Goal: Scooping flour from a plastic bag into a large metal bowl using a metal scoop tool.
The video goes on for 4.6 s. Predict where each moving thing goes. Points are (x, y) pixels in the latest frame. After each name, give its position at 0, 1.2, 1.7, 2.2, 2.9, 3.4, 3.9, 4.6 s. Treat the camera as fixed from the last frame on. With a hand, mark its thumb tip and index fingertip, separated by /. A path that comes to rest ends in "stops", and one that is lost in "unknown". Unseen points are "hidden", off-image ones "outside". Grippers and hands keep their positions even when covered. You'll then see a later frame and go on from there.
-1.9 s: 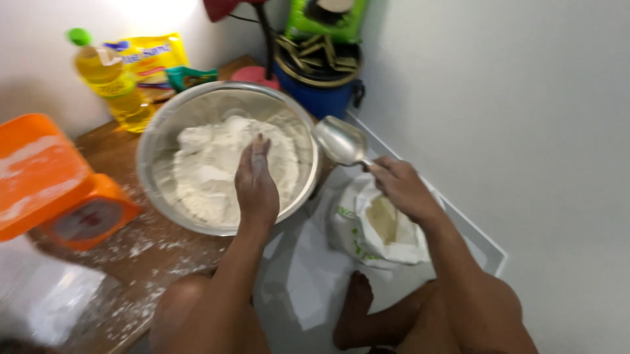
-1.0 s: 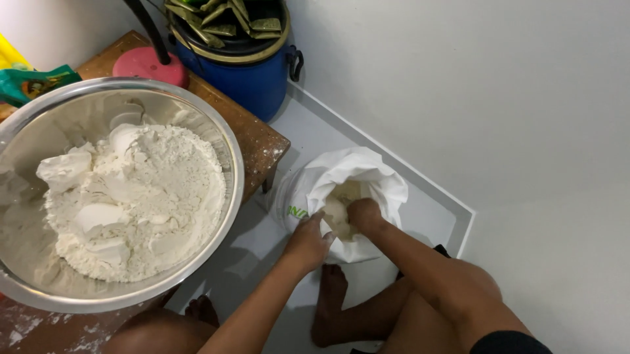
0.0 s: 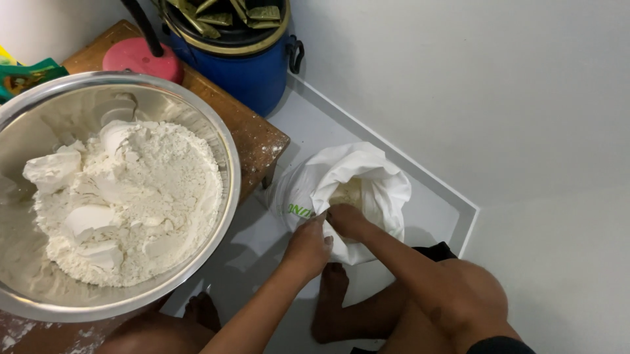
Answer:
metal scoop: hidden (350, 212) (345, 212) (340, 211) (375, 211) (381, 201) (236, 155) (139, 153)
left hand: (329, 234)/(322, 213) (325, 225)/(301, 200) (332, 223)/(321, 207) (312, 223)/(303, 202) (327, 206)/(325, 206) (329, 180)/(358, 190) (161, 143)/(219, 135) outside/(2, 167)
right hand: (330, 217)/(334, 224) (370, 221)/(369, 229) (329, 219)/(330, 225) (358, 225)/(353, 227) (407, 229)/(396, 232) (418, 218)/(405, 227) (299, 162)/(298, 183) (162, 159)/(178, 154)

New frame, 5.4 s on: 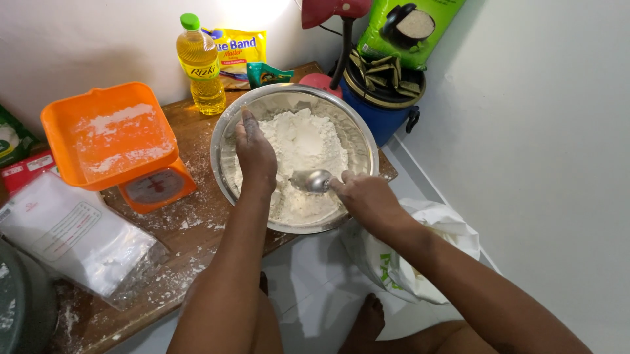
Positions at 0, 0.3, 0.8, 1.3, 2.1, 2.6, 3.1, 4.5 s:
metal scoop: (314, 181) (321, 180) (289, 155) (299, 136) (322, 179) (330, 128) (343, 147) (403, 243)
left hand: (243, 115)/(249, 122) (267, 114)/(284, 122) (277, 113)/(279, 127) (260, 108)/(270, 121) (279, 112)/(286, 126) (282, 110)/(289, 123) (303, 117)/(309, 127) (392, 213)/(374, 217)
right hand: (347, 191)/(340, 188) (355, 187)/(349, 181) (314, 167)/(308, 158) (324, 148)/(323, 145) (349, 186)/(343, 177) (359, 138)/(363, 145) (366, 164)/(367, 155) (408, 254)/(410, 262)

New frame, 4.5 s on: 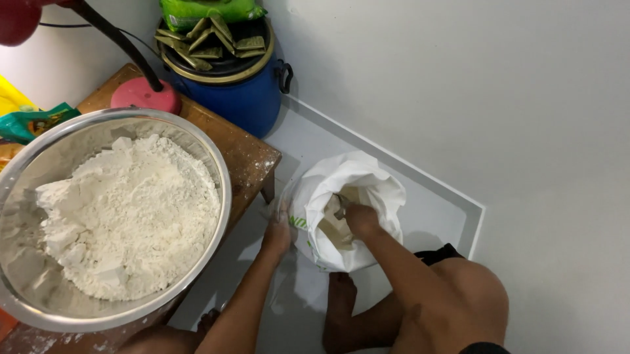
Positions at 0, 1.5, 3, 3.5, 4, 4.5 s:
metal scoop: (339, 206) hidden (371, 197) (242, 180) (109, 189) (92, 208)
left hand: (287, 201)/(281, 207) (327, 218)/(294, 193) (311, 186)/(350, 187) (179, 173)/(239, 160) (21, 218)/(98, 202) outside/(6, 206)
right hand: (347, 214)/(352, 221) (332, 239)/(336, 236) (404, 218)/(400, 224) (283, 192)/(292, 198) (135, 186)/(152, 197) (121, 205)/(140, 208)

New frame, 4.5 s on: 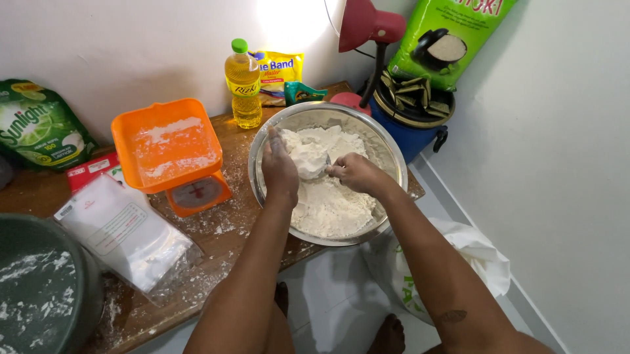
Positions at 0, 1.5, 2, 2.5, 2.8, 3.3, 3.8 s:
metal scoop: (310, 162) (305, 143) (358, 154) (348, 153) (326, 203) (315, 196) (329, 184)
left hand: (271, 128)/(279, 136) (284, 123)/(296, 138) (285, 124)/(294, 136) (281, 124)/(292, 134) (278, 124)/(288, 137) (280, 133)/(286, 144) (274, 130)/(283, 140)
right hand: (330, 170)/(332, 179) (328, 154)/(331, 152) (373, 161)/(379, 170) (361, 164)/(370, 162) (354, 207)/(355, 196) (343, 206)/(341, 196) (353, 193)/(352, 181)

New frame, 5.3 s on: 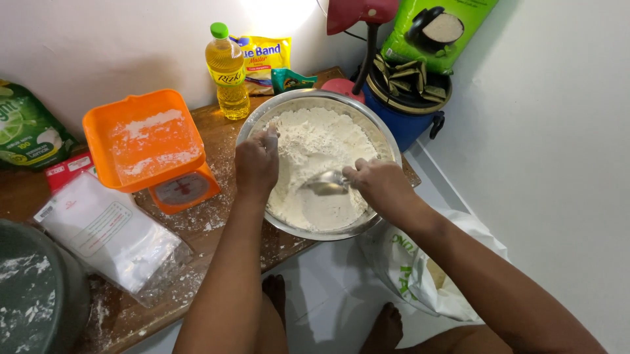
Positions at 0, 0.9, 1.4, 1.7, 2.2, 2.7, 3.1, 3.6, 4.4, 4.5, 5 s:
metal scoop: (327, 183) (341, 188) (329, 208) (304, 181) (290, 185) (323, 198) (347, 169) (431, 186) hidden hidden hidden
left hand: (271, 126)/(281, 138) (264, 126)/(273, 136) (252, 120)/(266, 127) (251, 124)/(265, 127) (266, 122)/(279, 130) (260, 121)/(275, 131) (288, 120)/(298, 128) (420, 172)/(425, 160) (412, 222)/(401, 222) (409, 227)/(400, 230) (407, 230)/(399, 229)
right hand: (357, 185)/(351, 178) (374, 181)/(361, 178) (355, 202)/(353, 199) (334, 184)/(327, 178) (318, 186)/(307, 175) (351, 195)/(346, 186) (375, 177)/(374, 162) (465, 215)/(459, 211) (438, 265)/(437, 269) (433, 263)/(434, 267) (413, 257)/(412, 260)

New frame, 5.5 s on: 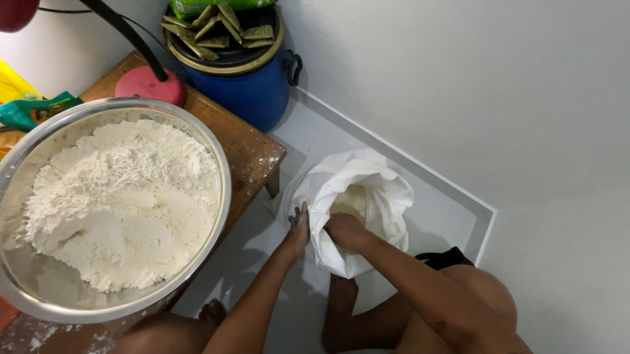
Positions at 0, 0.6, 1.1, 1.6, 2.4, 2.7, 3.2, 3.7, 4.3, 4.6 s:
metal scoop: hidden (345, 228) (368, 221) (387, 200) (148, 129) (115, 140) (97, 143) (116, 124) (146, 122) (104, 128)
left hand: (304, 198)/(294, 209) (333, 211)/(303, 193) (324, 203)/(305, 191) (321, 185)/(340, 194) (74, 167)/(134, 159) (8, 180)/(81, 169) outside/(57, 178) outside/(54, 178) outside/(60, 176) outside/(58, 175)
right hand: (322, 232)/(328, 234) (354, 239)/(361, 233) (382, 236)/(393, 230) (424, 223)/(423, 221) (184, 126)/(202, 142) (150, 137)/(172, 149) (121, 140)/(135, 134) (150, 123)/(153, 114) (191, 118)/(191, 129) (150, 125)/(148, 130)

